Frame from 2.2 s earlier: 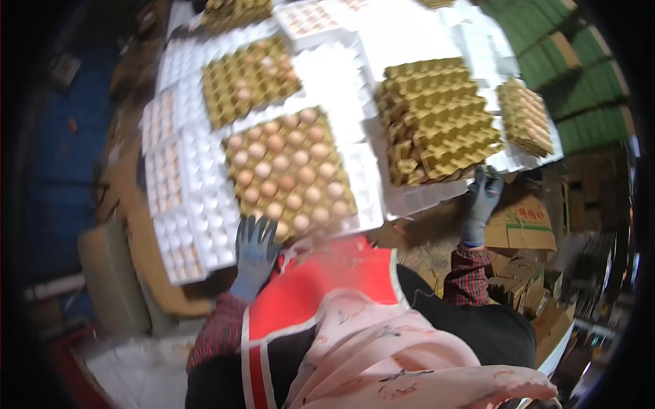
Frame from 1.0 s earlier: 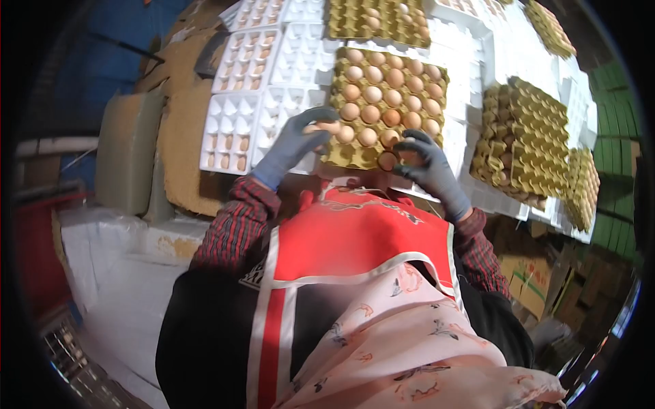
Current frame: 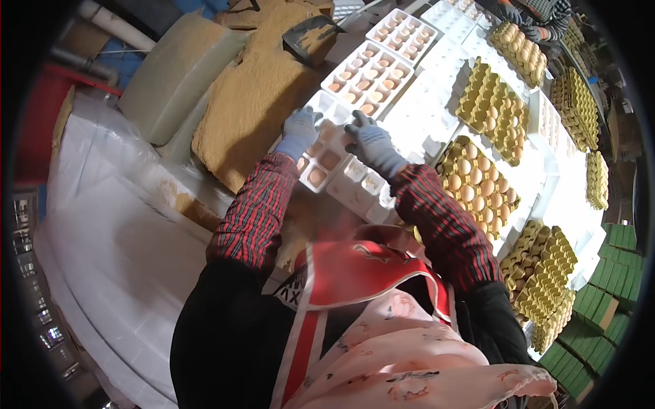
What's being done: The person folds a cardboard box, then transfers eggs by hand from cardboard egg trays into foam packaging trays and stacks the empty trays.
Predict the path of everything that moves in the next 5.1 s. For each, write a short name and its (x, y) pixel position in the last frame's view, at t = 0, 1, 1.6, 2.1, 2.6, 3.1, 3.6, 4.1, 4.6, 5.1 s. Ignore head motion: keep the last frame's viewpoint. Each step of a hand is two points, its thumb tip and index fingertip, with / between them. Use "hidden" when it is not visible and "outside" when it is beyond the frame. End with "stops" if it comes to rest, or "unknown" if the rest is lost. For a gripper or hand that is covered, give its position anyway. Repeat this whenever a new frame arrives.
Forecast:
handful of brown eggs: hidden hidden hidden (443, 221) (460, 223) (448, 190) (344, 196) hidden hidden hidden
handful of brown eggs: hidden hidden hidden hidden (493, 251) (509, 242) (365, 212) (377, 193) hidden hidden
handful of brown eggs: hidden hidden hidden hidden hidden hidden hidden hidden (460, 208) (479, 200)
handful of brown eggs: hidden hidden hidden hidden hidden hidden hidden hidden (473, 220) (484, 229)
left hand: (319, 126)/(320, 115) (364, 99)/(352, 78) (455, 239)/(468, 224) (432, 231)/(452, 214) (470, 229)/(472, 212) (445, 199)/(443, 181) (348, 208)/(352, 196) (362, 179)/(366, 166) (453, 223)/(467, 204) (475, 213)/(479, 202)
right hand: (352, 150)/(350, 133) (467, 282)/(480, 272) (486, 270)/(494, 259) (479, 232)/(481, 223) (491, 253)/(500, 243) (504, 241)/(507, 227) (371, 221)/(368, 209) (387, 196)/(387, 178) (467, 229)/(477, 221) (481, 236)/(489, 222)

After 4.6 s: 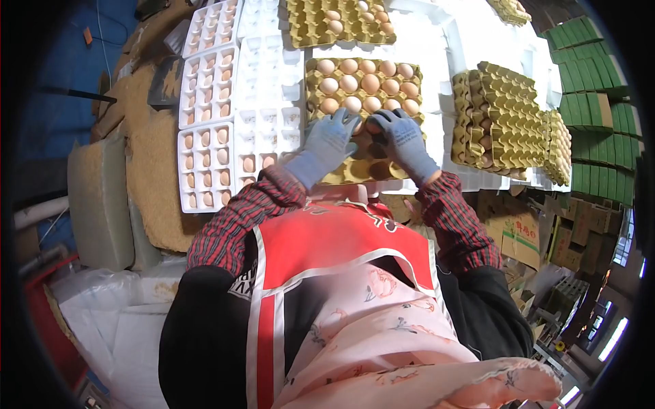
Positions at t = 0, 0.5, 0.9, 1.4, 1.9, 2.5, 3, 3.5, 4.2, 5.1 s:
handful of brown eggs: (351, 127) (372, 102) (394, 102) (317, 104) (243, 137) hidden hidden hidden hidden hidden
handful of brown eggs: (375, 126) (397, 124) (415, 101) (382, 84) (265, 131) hidden hidden hidden hidden hidden
handful of brown eggs: hidden hidden hidden hidden hidden (326, 98) (323, 73) (324, 70) (322, 54) (244, 97)
handful of brown eggs: hidden hidden hidden hidden hidden (352, 103) (351, 80) (349, 66) (361, 35) (269, 86)
left hand: (355, 145)/(354, 117) (379, 116)/(374, 104) (401, 105)/(400, 91) (335, 113)/(318, 98) (248, 132)/(243, 122) (331, 118)/(335, 95) (328, 87)/(327, 81) (333, 94)/(331, 75) (324, 63)/(322, 58) (256, 95)/(252, 90)
right hand: (376, 139)/(378, 124) (400, 132)/(397, 113) (422, 113)/(418, 99) (384, 100)/(383, 86) (268, 128)/(262, 120) (353, 113)/(349, 96) (355, 81)/(351, 74) (354, 67)/(348, 60) (373, 24)/(345, 29) (264, 78)/(258, 65)

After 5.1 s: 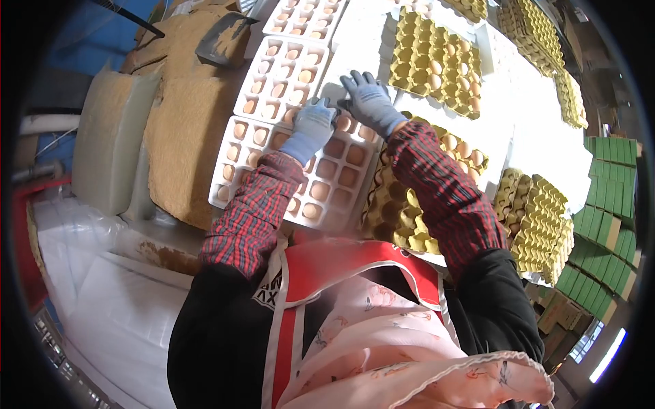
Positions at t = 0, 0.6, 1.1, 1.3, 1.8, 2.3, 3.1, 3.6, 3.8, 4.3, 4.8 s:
yellow cardboard egg tray: (420, 189) (420, 189) (420, 189) (420, 189) (420, 189) (420, 189) (420, 189) (459, 193) (516, 219) (538, 225) hidden
stack of empty yellow egg trays: (532, 221) (532, 221) (532, 221) (532, 221) (532, 221) (532, 221) (532, 221) (532, 221) (529, 220) (519, 216) (571, 219)
handful of brown eggs: hidden (461, 163) (464, 171) (457, 159) (446, 122) (338, 72) hidden hidden hidden hidden hidden
handful of brown eggs: hidden (481, 179) (499, 177) (480, 159) (470, 152) (373, 79) hidden hidden hidden hidden hidden
left hand: (333, 117)/(331, 109) (438, 158)/(439, 133) (470, 181)/(470, 169) (459, 172)/(463, 165) (444, 136)/(441, 125) (343, 81)/(340, 63) (363, 39)/(357, 25) (434, 204)/(435, 160) (471, 242)/(488, 203) (513, 255)/(518, 225) (517, 254)/(522, 234)
right hand: (349, 104)/(347, 86) (472, 190)/(481, 172) (494, 173)/(496, 162) (481, 164)/(480, 150) (470, 154)/(471, 147) (378, 88)/(370, 72) (475, 137)/(482, 127) (498, 229)/(507, 221) (549, 256)/(552, 249) (562, 249)/(566, 237) (560, 258)/(566, 254)

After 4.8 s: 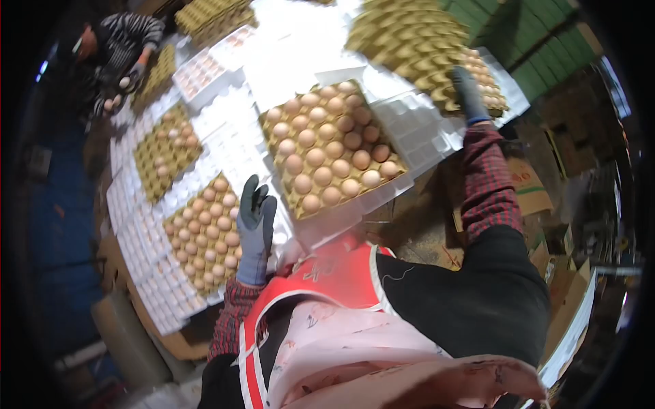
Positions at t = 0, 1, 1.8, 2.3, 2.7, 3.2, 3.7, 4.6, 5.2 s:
stack of empty yellow egg trays: (409, 43) (465, 75) stops
yellow tray with a few eggs: (168, 151) (168, 151) (168, 151) (168, 151) (168, 151) (168, 151) (168, 151) (171, 150) (237, 62)
handful of brown eggs: hidden (229, 259) (213, 212) (214, 170) (213, 148) (233, 141) (216, 154) hidden hidden
handful of brown eggs: hidden (250, 236) (227, 201) (243, 177) (230, 145) (231, 159) hidden hidden hidden
left hand: (269, 201)/(254, 180) (235, 264)/(225, 250) (227, 231)/(220, 221) (217, 175)/(213, 166) (218, 157)/(216, 150) (232, 134)/(230, 130) (218, 158)/(218, 152) (152, 177)/(154, 179) (151, 201)/(153, 188)
right hand: (449, 85)/(446, 72) (249, 243)/(246, 230) (241, 218)/(232, 209) (243, 175)/(243, 167) (225, 143)/(229, 138) (223, 161)/(230, 151) (209, 182)/(213, 170) (182, 134)/(197, 134) (251, 72)/(250, 72)

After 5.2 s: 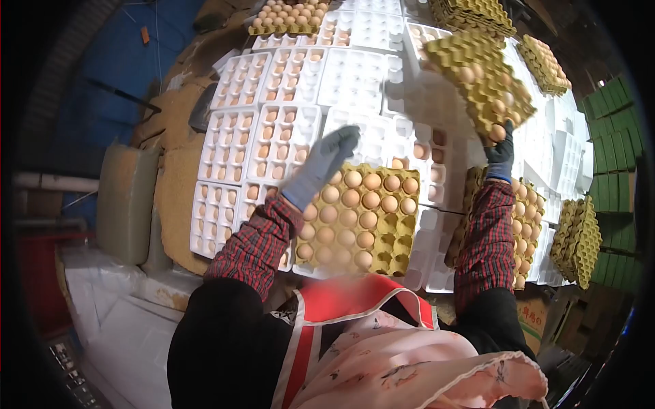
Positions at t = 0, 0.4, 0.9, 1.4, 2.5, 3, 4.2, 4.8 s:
yellow tray with a few eggs: (480, 82) (519, 126) stops
handful of brown eggs: hidden hidden (334, 260) (342, 239) (331, 137) (349, 139) (349, 139) hidden
handful of brown eggs: hidden hidden (363, 260) (368, 238) (363, 143) (376, 140) (376, 140) hidden
handful of brown eggs: hidden hidden hidden hidden hidden hidden (371, 194) (352, 183)
handful of brown eggs: hidden hidden hidden hidden hidden hidden (408, 201) (423, 184)
left hand: (348, 145)/(354, 129) (336, 211)/(337, 195) (345, 271)/(348, 253) (347, 242)/(350, 229) (335, 139)/(336, 127) (372, 120)/(371, 100) (374, 209)/(376, 194) (363, 180)/(364, 167)
right hand: (505, 121)/(498, 114) (492, 139)/(499, 137) (365, 271)/(363, 259) (367, 246)/(363, 229) (359, 148)/(372, 138) (399, 137)/(403, 125) (406, 208)/(411, 188) (426, 182)/(419, 167)

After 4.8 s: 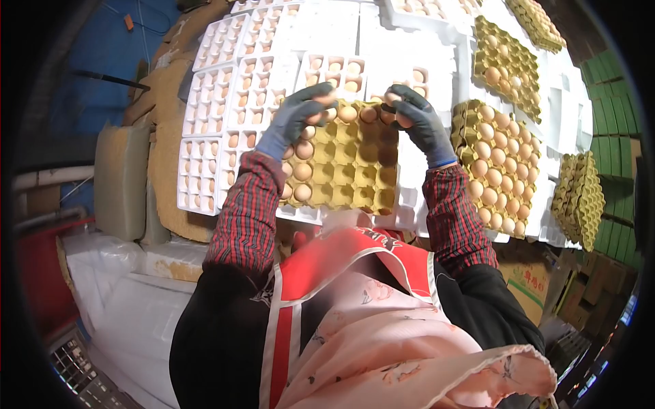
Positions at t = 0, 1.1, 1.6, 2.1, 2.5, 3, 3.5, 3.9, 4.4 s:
handful of brown eggs: (319, 107) (292, 60) hidden hidden hidden hidden hidden hidden hidden
handful of brown eggs: (398, 109) (389, 79) (385, 76) hidden hidden hidden hidden hidden hidden
handful of brown eggs: hidden hidden hidden (298, 127) (295, 129) (280, 115) (244, 109) (276, 121) (276, 116)
handful of brown eggs: hidden (369, 115) (369, 115) (368, 115) (327, 112) (339, 103) (312, 100) (328, 57) (323, 27)
left hand: (328, 100)/(332, 93) (303, 57)/(297, 52) (312, 79)/(315, 74) (304, 139)/(308, 124) (306, 133)/(302, 117) (289, 119)/(292, 96) (250, 107)/(264, 93) (280, 133)/(281, 126) (284, 134)/(276, 125)
right hand: (398, 103)/(391, 91) (387, 82)/(390, 69) (394, 66)/(395, 53) (369, 118)/(371, 100) (327, 116)/(323, 108) (330, 98)/(330, 88) (308, 112)/(310, 108) (318, 53)/(331, 52) (318, 10)/(322, 14)

